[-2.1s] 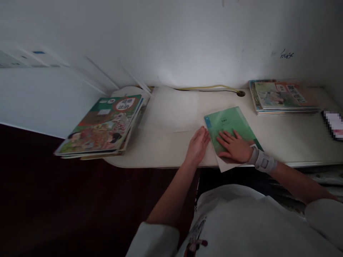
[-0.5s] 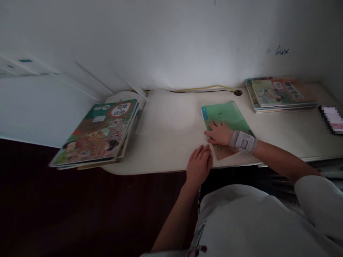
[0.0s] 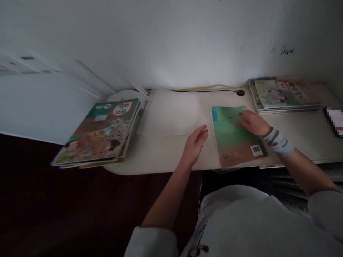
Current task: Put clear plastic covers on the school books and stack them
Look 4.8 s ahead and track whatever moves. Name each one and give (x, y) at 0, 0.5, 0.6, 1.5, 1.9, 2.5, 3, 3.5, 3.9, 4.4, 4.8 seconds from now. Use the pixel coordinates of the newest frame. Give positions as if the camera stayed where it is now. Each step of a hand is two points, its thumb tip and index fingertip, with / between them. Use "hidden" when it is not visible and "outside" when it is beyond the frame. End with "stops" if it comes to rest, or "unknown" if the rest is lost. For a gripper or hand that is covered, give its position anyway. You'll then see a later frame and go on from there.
green biology textbook with monkeys on the cover: (237, 136) (231, 126) (234, 103) (239, 110) (238, 109) (226, 117) (251, 142) (248, 137) (243, 135) (244, 137) (240, 139)
clear plastic book cover: (237, 136) (229, 126) (230, 104) (232, 108) (233, 108) (220, 115) (237, 140) (195, 139) (192, 142) stops
left hand: (207, 134)/(208, 127) (211, 117)/(210, 114) (201, 108)/(199, 100) (195, 91)/(207, 101) (205, 118)/(213, 114) (224, 107)/(219, 116) (261, 112)/(261, 123) (178, 133)/(175, 128) (251, 168)/(250, 150) (248, 162)/(247, 162) (227, 166)/(227, 170)
right hand: (238, 121)/(237, 116) (247, 113)/(245, 110) (258, 107)/(253, 101) (263, 115)/(261, 104) (260, 117)/(257, 110) (254, 109)/(253, 102) (266, 117)/(248, 117) (263, 133)/(259, 126) (258, 128)/(254, 123) (270, 122)/(262, 117) (235, 135)/(233, 111)

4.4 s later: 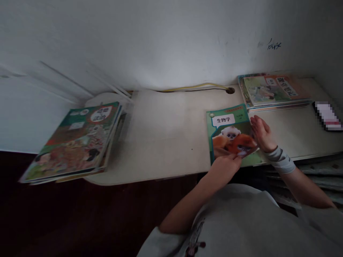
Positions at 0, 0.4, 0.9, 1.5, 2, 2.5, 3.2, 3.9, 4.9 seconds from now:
green biology textbook with monkeys on the cover: (234, 137) (228, 140) (216, 141) (220, 141) (223, 141) (220, 142) (217, 140) stops
clear plastic book cover: (185, 143) (185, 143) (185, 143) (185, 143) (185, 143) (180, 148) (179, 148) (176, 146) (176, 144)
left hand: (238, 163)/(238, 163) (216, 169)/(217, 173) (192, 157)/(192, 158) (186, 161)/(188, 153) (200, 170)/(201, 177) (188, 158)/(181, 146) (187, 159)/(183, 148) (177, 166)/(181, 152) (180, 159)/(182, 147)
right hand: (259, 121)/(252, 116) (223, 137)/(220, 112) (206, 148)/(199, 122) (208, 143)/(202, 123) (202, 143)/(197, 129) (191, 144)/(189, 136) (200, 177)/(195, 169) (199, 178)/(194, 168) (200, 188)/(192, 180)

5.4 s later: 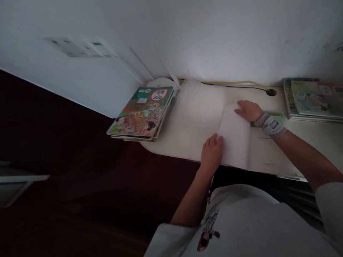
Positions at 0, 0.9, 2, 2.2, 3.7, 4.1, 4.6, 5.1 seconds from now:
green biology textbook with monkeys on the cover: (251, 140) (249, 142) (249, 141) (249, 141) (257, 141) (256, 140) (263, 144) (263, 138)
clear plastic book cover: (206, 133) (205, 134) (198, 139) (197, 139) (221, 133) (221, 132) (264, 139) (272, 136)
left hand: (217, 145)/(221, 138) (216, 142)/(220, 135) (186, 163)/(197, 172) (195, 160)/(203, 166) (211, 128)/(221, 114) (212, 135)/(231, 119) (260, 101)/(259, 90) (271, 112)/(265, 100)
right hand: (236, 109)/(238, 103) (229, 109)/(229, 103) (229, 152)/(228, 133) (231, 178)/(224, 158) (232, 170)/(236, 140) (232, 173)/(231, 149) (285, 106)/(263, 114) unknown

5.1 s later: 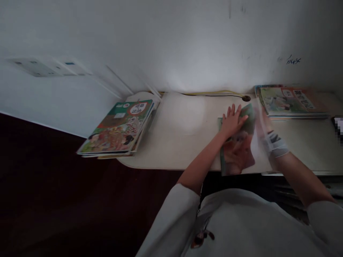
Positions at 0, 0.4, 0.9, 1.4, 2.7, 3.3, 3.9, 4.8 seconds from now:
green biology textbook with monkeys on the cover: (242, 141) (241, 144) (239, 146) (240, 141) (236, 146) (236, 146) (235, 145) (233, 145)
clear plastic book cover: (247, 138) (241, 144) (239, 146) (240, 141) (241, 144) (240, 144) (239, 144) (233, 145)
left hand: (245, 117)/(239, 107) (234, 123)/(231, 116) (211, 138)/(204, 136) (215, 120)/(213, 115) (252, 133)/(245, 106) (255, 125)/(254, 112) (251, 118)/(248, 123) (245, 155)/(238, 133)

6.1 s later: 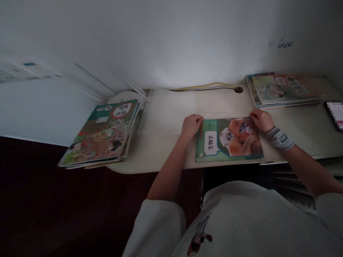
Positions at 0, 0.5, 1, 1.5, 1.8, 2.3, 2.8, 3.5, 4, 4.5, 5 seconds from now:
green biology textbook with monkeys on the cover: (229, 139) (231, 136) (230, 148) (231, 144) (231, 145) (232, 143) (231, 137) (232, 136) stops
clear plastic book cover: (229, 138) (231, 136) (230, 146) (231, 144) (231, 145) (232, 143) (231, 137) (232, 136) (229, 130) (231, 132) (231, 133)
left hand: (202, 119)/(204, 122) (202, 119)/(203, 123) (202, 123)/(202, 125) (216, 122)/(213, 115) (240, 168)/(240, 143) (241, 163)/(240, 143) (222, 150)/(216, 134) (200, 120)/(200, 120) (194, 115)/(191, 114) (198, 124)/(199, 118) (198, 118)/(194, 126)
right hand: (251, 115)/(249, 117) (251, 113)/(250, 115) (248, 120)/(250, 121) (248, 117)/(248, 117) (248, 118)/(246, 111) (243, 115)/(239, 109) (256, 147)/(252, 132) (248, 118)/(250, 109) (255, 109)/(257, 100) (258, 116)/(256, 107) (257, 107)/(259, 114)

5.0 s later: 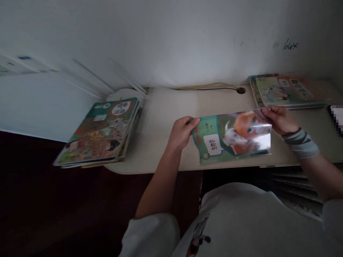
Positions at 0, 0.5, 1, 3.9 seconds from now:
green biology textbook with monkeys on the cover: (233, 136) (233, 139) (233, 138) (266, 112)
clear plastic book cover: (233, 136) (233, 139) (233, 138) (266, 112)
left hand: (199, 120)/(195, 128) (215, 121)/(214, 112) (237, 131)/(232, 118) (253, 80)/(273, 95)
right hand: (261, 110)/(262, 117) (251, 114)/(255, 118) (255, 114)/(255, 116) (282, 113)/(281, 116)

